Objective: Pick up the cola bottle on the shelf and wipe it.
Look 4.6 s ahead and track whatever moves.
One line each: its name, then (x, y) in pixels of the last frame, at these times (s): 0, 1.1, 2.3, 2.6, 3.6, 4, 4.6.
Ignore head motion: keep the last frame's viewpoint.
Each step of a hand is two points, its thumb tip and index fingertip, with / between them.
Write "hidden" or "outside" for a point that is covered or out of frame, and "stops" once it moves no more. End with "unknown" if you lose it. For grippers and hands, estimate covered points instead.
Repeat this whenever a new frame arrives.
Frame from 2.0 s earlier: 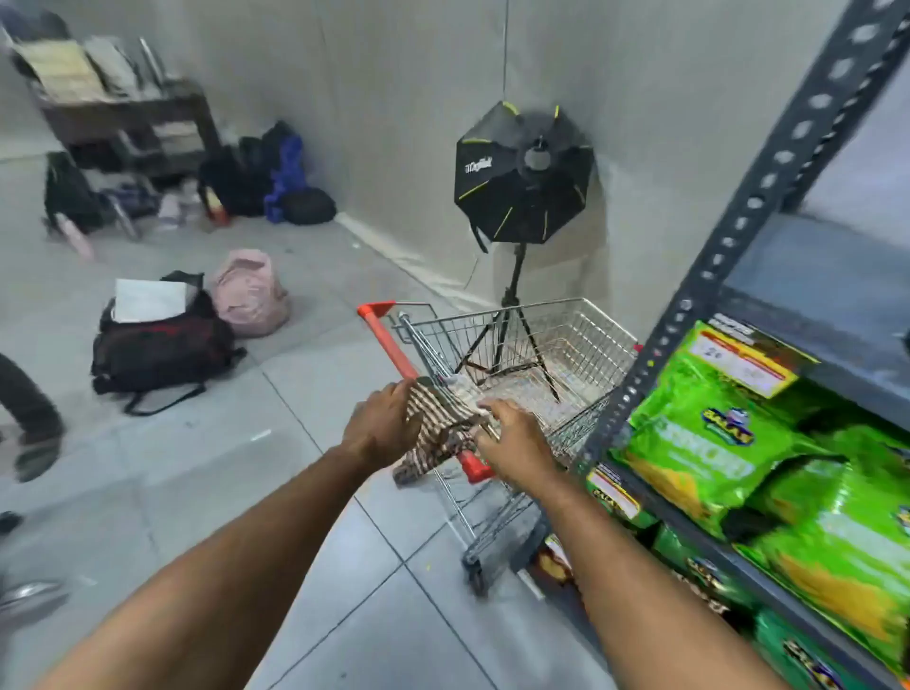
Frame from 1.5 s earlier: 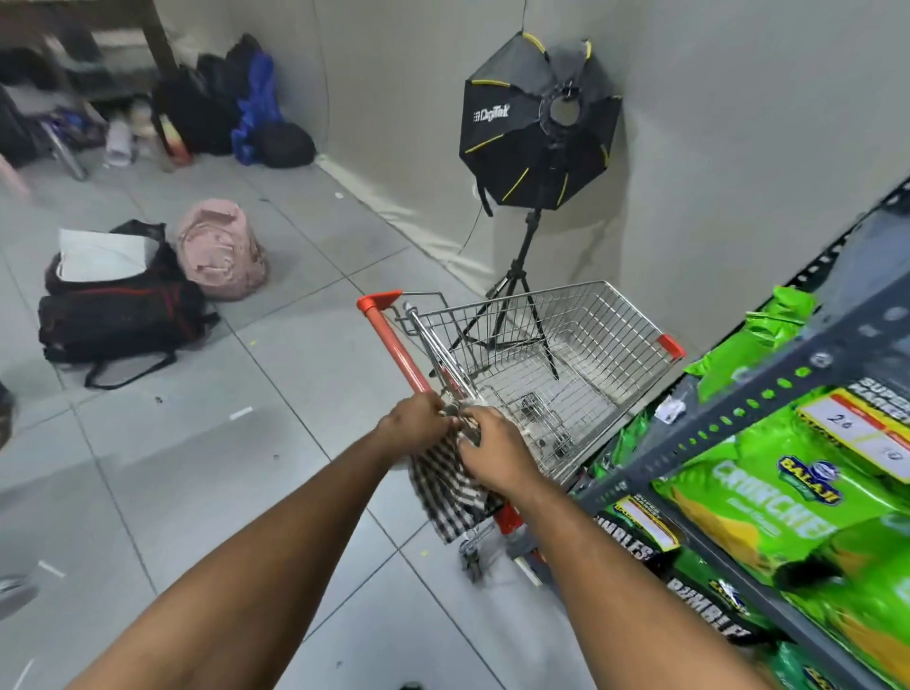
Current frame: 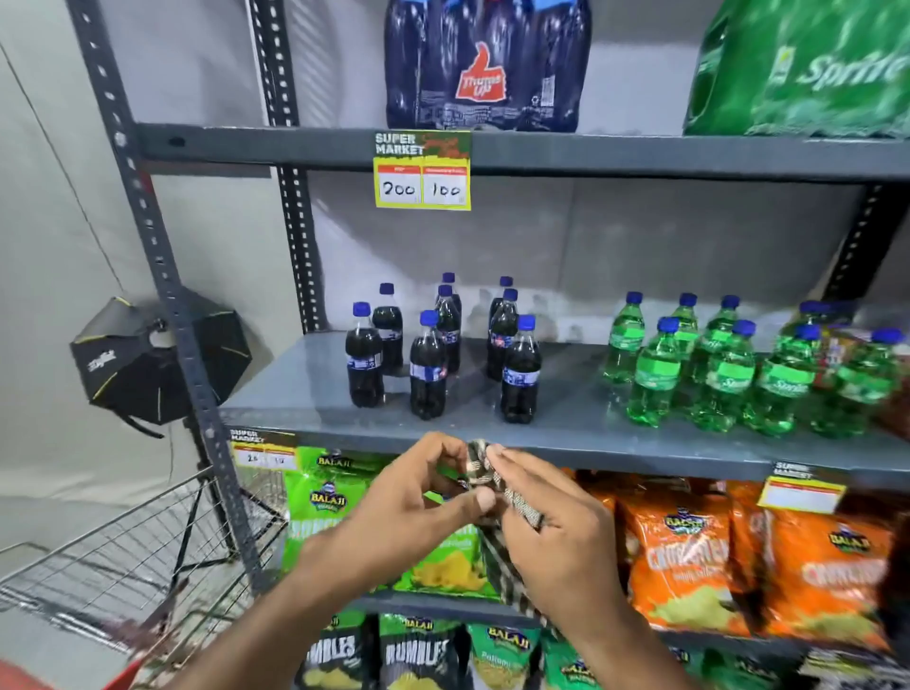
checkered rag: (498, 524) (467, 482) (503, 379) (485, 355) (482, 403) (461, 425) (470, 414)
small cola bottle with blue cap: (428, 370) (420, 367) (427, 344) (436, 362) (418, 353) (417, 357) (425, 363)
left hand: (494, 499)/(480, 470) (440, 317)/(460, 326) (426, 273)/(459, 298) (442, 279)/(482, 300) (417, 280)/(444, 307) (414, 278)/(442, 306) (422, 284)/(458, 307)
right hand: (500, 504)/(495, 452) (466, 458)/(456, 417) (448, 400)/(426, 385) (459, 360)/(442, 342) (432, 436)/(420, 434) (467, 391)/(442, 362) (469, 381)/(452, 347)

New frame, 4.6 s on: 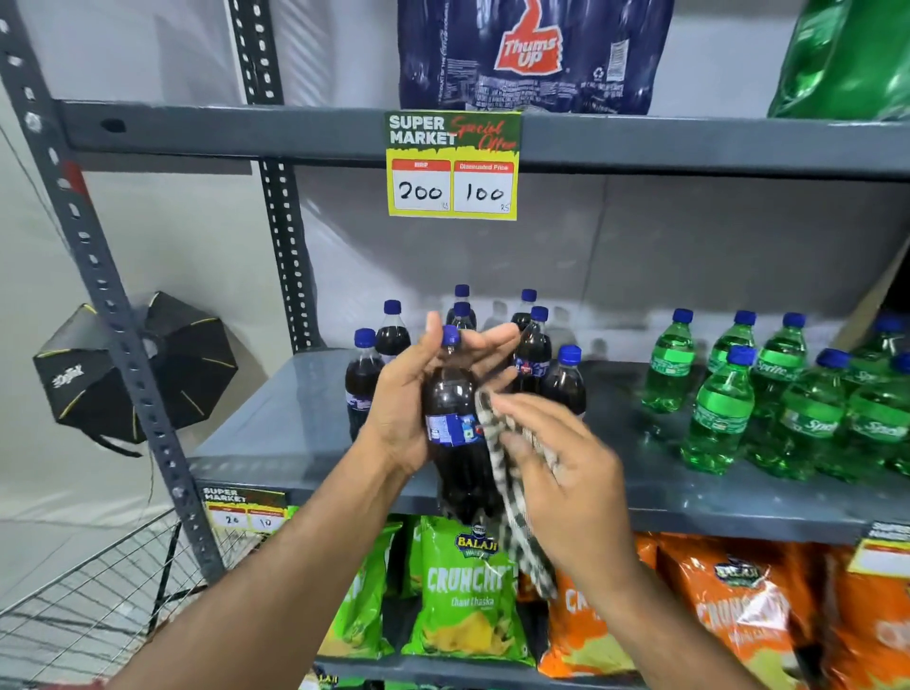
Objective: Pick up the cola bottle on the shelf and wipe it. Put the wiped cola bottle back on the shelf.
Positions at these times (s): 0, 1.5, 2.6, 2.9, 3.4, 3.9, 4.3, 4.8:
checkered rag: (518, 491) (529, 420) (484, 453) (528, 490) (548, 550) (589, 545) (610, 550) (658, 579)
small cola bottle with blue cap: (458, 425) (460, 484) (440, 441) (450, 433) (451, 406) (452, 406) (465, 400) (465, 400)
small cola bottle with blue cap: (564, 387) (564, 387) (564, 387) (564, 387) (564, 387) (564, 387) (564, 387) (572, 413)
left hand: (450, 315)/(495, 345) (465, 337)/(515, 368) (432, 320)/(466, 354) (435, 310)/(471, 347) (466, 328)/(481, 360) (465, 338)/(481, 351) (496, 344)/(480, 299) (593, 358)/(596, 350)
right hand: (511, 441)/(491, 401) (488, 454)/(437, 454) (536, 495)/(466, 468) (562, 483)/(501, 451) (565, 518)/(509, 491) (604, 510)/(555, 467) (624, 516)/(582, 470) (672, 544)/(630, 496)

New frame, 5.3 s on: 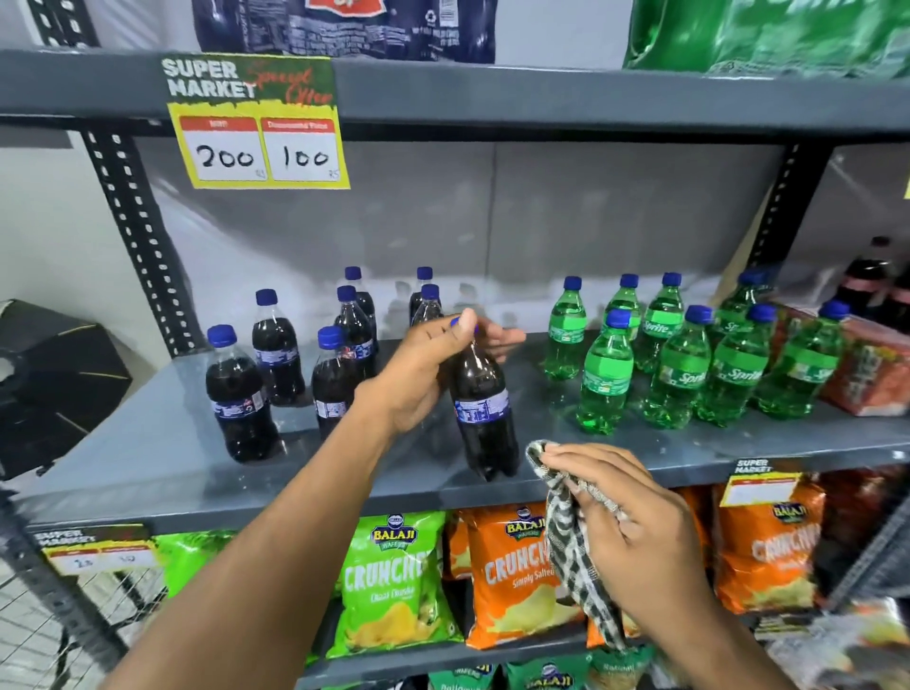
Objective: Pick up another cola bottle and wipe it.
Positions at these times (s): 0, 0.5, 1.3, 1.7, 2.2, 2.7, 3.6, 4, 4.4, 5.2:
checkered rag: (572, 541) (546, 371) (514, 372) (548, 440) (530, 484) (507, 544) (523, 527) (594, 409) (550, 443) (504, 458)
small cola bottle with blue cap: (482, 403) (535, 423) (513, 432) (483, 409) (470, 416) (452, 404) (469, 432) (474, 458) (444, 416) (433, 426)
left hand: (477, 316)/(503, 336) (530, 296)/(564, 321) (520, 299)/(541, 323) (487, 301)/(513, 329) (459, 289)/(484, 322) (434, 274)/(460, 305) (461, 302)/(481, 335) (470, 322)/(496, 345) (449, 315)/(474, 341) (425, 309)/(454, 328)
right hand: (589, 501)/(550, 455) (593, 369)/(548, 323) (560, 414)/(504, 400) (510, 495)/(451, 500) (553, 452)/(497, 424) (521, 482)/(510, 447) (522, 453)/(507, 412) (490, 424)/(445, 409) (453, 502)/(430, 493) (446, 526)/(424, 541)

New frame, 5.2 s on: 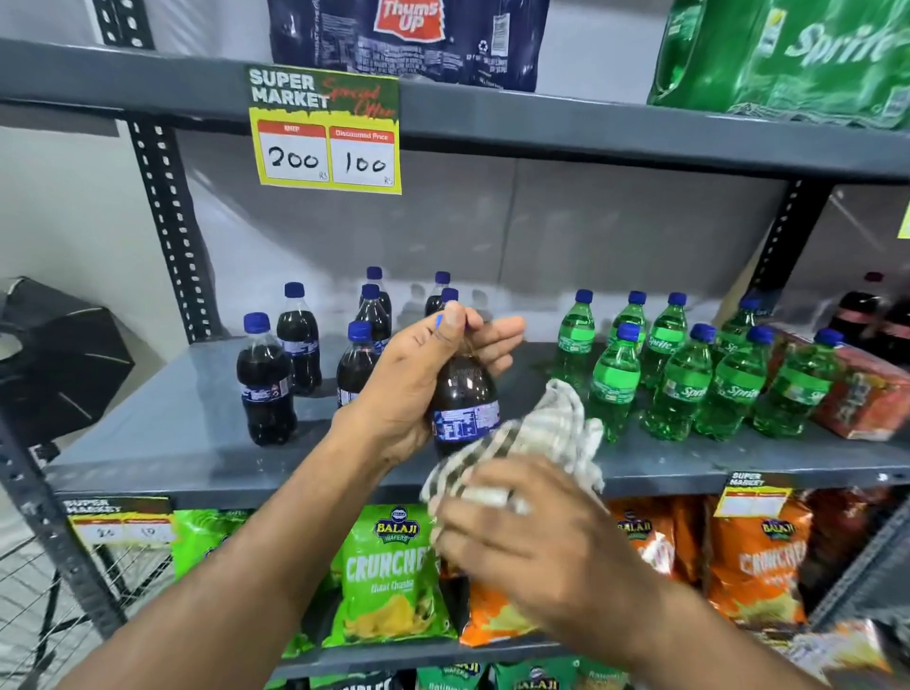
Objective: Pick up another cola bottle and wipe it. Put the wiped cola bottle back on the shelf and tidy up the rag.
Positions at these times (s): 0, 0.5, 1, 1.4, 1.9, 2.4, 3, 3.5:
checkered rag: (529, 448) (506, 471) (518, 513) (584, 509) (598, 528) (600, 529) (367, 662) outside
small cola bottle with blue cap: (464, 415) (474, 414) (475, 404) (477, 370) (467, 391) (459, 392) (459, 392) hidden
left hand: (463, 308)/(488, 327) (468, 294)/(490, 319) (467, 289)/(490, 313) (485, 295)/(501, 306) (491, 323)/(507, 330) (489, 360)/(471, 333) (339, 633)/(328, 615) outside
right hand: (476, 505)/(451, 520) (537, 515)/(494, 522) (543, 531)/(510, 560) (609, 473)/(584, 473) (612, 494)/(595, 488) (590, 478)/(597, 457) (344, 615)/(342, 606) outside

